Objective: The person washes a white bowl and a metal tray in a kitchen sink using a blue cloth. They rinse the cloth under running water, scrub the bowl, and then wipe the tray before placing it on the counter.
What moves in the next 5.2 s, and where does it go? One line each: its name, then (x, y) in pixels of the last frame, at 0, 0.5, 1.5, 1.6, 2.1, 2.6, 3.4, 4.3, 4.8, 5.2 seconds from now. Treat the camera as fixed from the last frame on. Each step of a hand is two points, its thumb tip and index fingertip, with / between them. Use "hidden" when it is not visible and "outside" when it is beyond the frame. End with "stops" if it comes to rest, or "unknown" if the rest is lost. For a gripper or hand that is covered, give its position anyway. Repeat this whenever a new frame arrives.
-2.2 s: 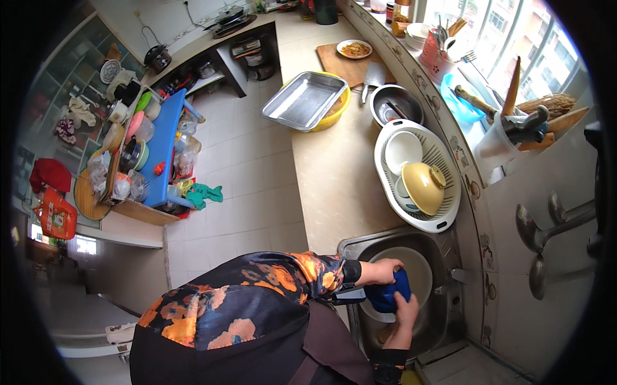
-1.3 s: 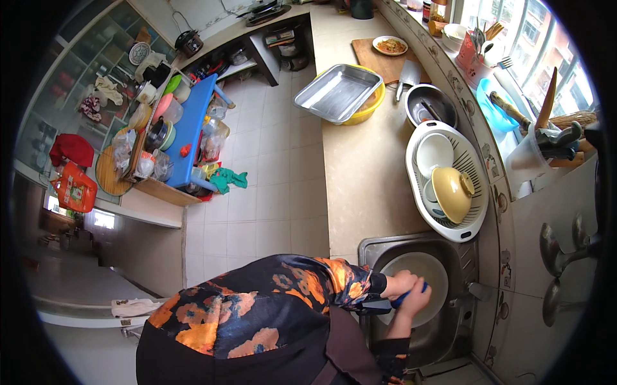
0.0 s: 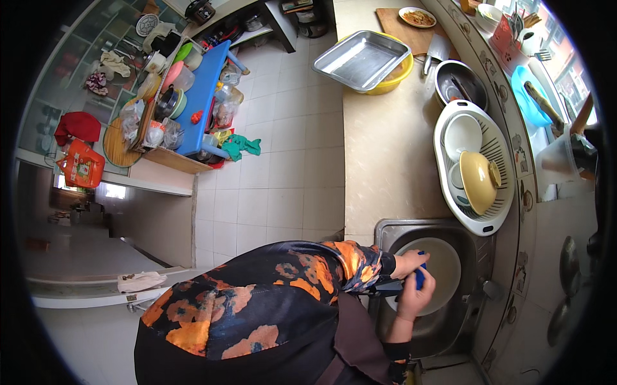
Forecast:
blue cloth: (419, 276) (414, 286) (412, 282) (413, 286) (421, 275) (433, 267) (411, 285) (433, 266) (420, 277) (429, 264)
left hand: (430, 257)/(424, 263) (425, 271)/(422, 276) (426, 262)/(425, 268) (431, 268)/(429, 275) (427, 270)/(430, 255) (429, 261)/(432, 269) (426, 267)/(418, 270) (433, 270)/(428, 270) (429, 263)/(428, 262) (434, 242)/(431, 236)
right hand: (416, 276)/(423, 270) (437, 263)/(432, 269) (427, 268)/(423, 269) (427, 271)/(428, 269) (425, 286)/(428, 271) (425, 264)/(428, 266) (435, 261)/(431, 263) (452, 270)/(447, 262) (439, 279)/(450, 272) (431, 286)/(442, 274)

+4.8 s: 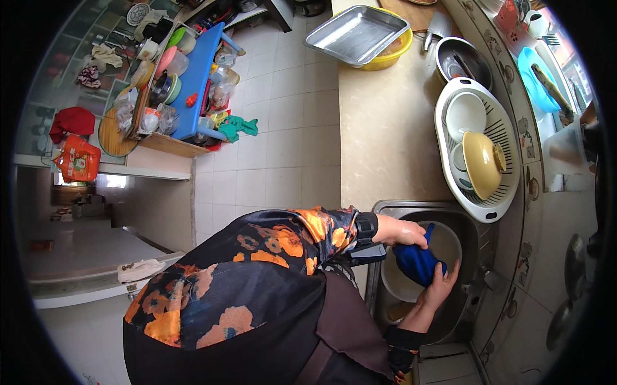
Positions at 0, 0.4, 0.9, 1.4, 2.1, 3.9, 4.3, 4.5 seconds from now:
blue cloth: (417, 262) (427, 249) (419, 265) (410, 262) (405, 265) (406, 264) (409, 263) (412, 268)
left hand: (427, 248)/(426, 247) (432, 226)/(430, 219) (432, 244)/(428, 251) (429, 244)/(427, 253) (421, 245)/(419, 255) (417, 252)/(414, 257) (419, 251)/(427, 243) (417, 259)/(418, 252)
right hand: (438, 265)/(450, 257) (429, 272)/(441, 260) (431, 248)/(434, 253) (430, 250)/(429, 251) (428, 245)/(422, 251) (427, 252)/(426, 255) (418, 266)/(417, 258) (433, 272)/(430, 264)

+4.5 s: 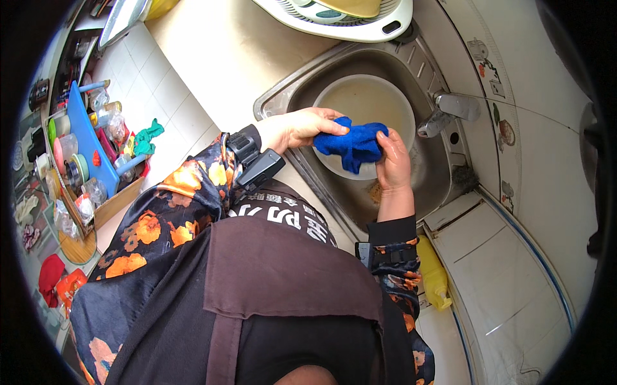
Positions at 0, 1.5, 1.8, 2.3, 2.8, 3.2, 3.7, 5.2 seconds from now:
blue cloth: (352, 142) (367, 154) (357, 132) (355, 129) (366, 126) (343, 149) (346, 120) (339, 115)
left hand: (347, 131)/(350, 121) (336, 125)/(338, 127) (323, 92)/(332, 98) (365, 109)/(360, 108) (360, 116)/(361, 121) (352, 118)/(355, 125) (343, 124)/(334, 109) (339, 119)/(326, 98)
right hand: (379, 133)/(371, 126) (416, 151)/(414, 140) (373, 174)/(383, 161) (334, 148)/(347, 144) (355, 114)/(358, 119) (353, 115)/(355, 121) (350, 142)/(361, 131) (347, 145)/(350, 124)

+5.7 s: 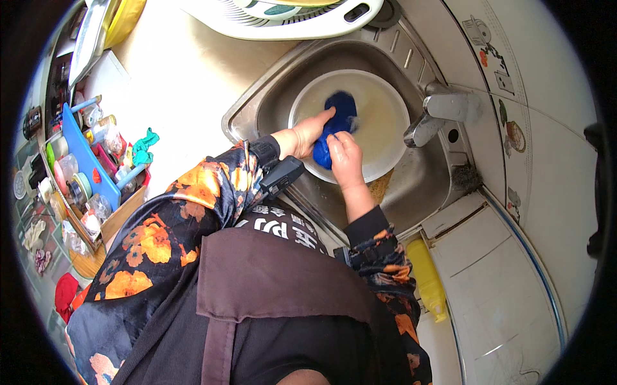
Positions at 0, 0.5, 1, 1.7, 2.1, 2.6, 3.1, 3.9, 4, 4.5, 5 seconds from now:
blue cloth: (335, 125) (350, 134) (341, 117) (339, 126) (346, 105) (348, 119) (328, 145) (334, 111) (342, 113) (348, 142) (349, 111)
left hand: (336, 111)/(343, 125) (345, 107)/(343, 111) (327, 125)/(314, 106) (341, 114)/(345, 116) (332, 104)/(321, 88) (335, 120)/(323, 114) (344, 115)/(347, 119) (330, 128)/(318, 112) (332, 124)/(320, 113) (348, 116)/(349, 120) (342, 125)/(335, 104)
right hand: (330, 139)/(331, 143) (370, 120)/(372, 123) (349, 145)/(354, 132) (339, 119)/(343, 121) (355, 130)/(366, 119) (357, 143)/(364, 130) (342, 118)/(343, 128) (344, 150)/(349, 141) (358, 140)/(365, 127) (347, 139)/(349, 131) (357, 141)/(359, 119)

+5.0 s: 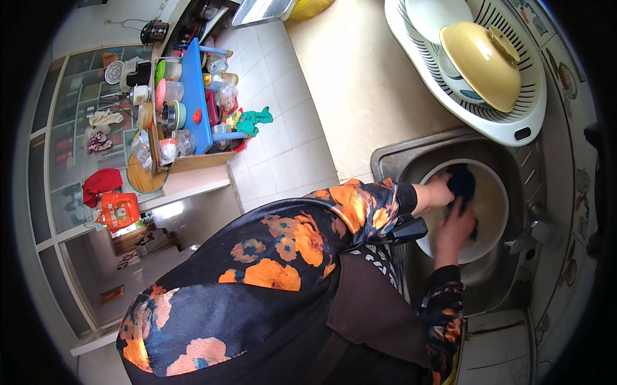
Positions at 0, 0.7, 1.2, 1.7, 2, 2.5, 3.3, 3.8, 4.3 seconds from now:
blue cloth: (461, 189) (428, 215) (459, 201) (448, 205) (433, 212) (445, 211) (444, 196) (450, 202) (443, 185)
left hand: (452, 198)/(452, 177) (450, 192)/(445, 189) (452, 187)/(451, 173) (446, 210)/(434, 197) (455, 193)/(447, 200) (458, 188)/(448, 193) (448, 201)/(439, 190) (457, 193)/(454, 192) (439, 192)/(440, 169)
right hand: (455, 217)/(465, 200) (429, 213)/(432, 221) (465, 211)/(475, 209) (451, 219)/(463, 217) (425, 216)/(436, 214) (467, 199)/(468, 208) (442, 218)/(452, 211) (447, 204)/(451, 209) (447, 217)/(454, 201)

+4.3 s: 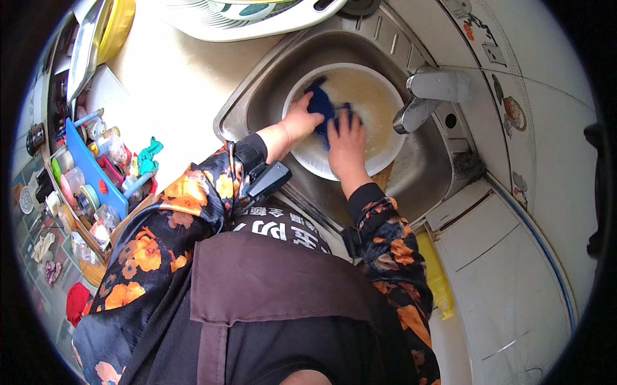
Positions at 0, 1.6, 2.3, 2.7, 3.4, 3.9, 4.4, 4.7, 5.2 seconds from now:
blue cloth: (322, 108) (329, 116) (345, 130) (356, 119) (347, 111) (322, 133) (345, 118) (327, 117) (322, 153)
left hand: (321, 117)/(311, 95) (321, 119)/(309, 93) (351, 122)/(347, 117) (337, 106)/(327, 103) (340, 126)/(326, 113) (335, 115)/(328, 114) (331, 100)/(328, 99) (325, 121)/(306, 104) (340, 128)/(336, 133)
right hand: (345, 135)/(343, 115) (353, 129)/(359, 115) (343, 115)/(344, 120) (374, 112)/(376, 112) (354, 131)/(365, 116) (308, 142)/(312, 137) (365, 107)/(375, 106) (344, 139)/(354, 129) (319, 179)/(322, 166)

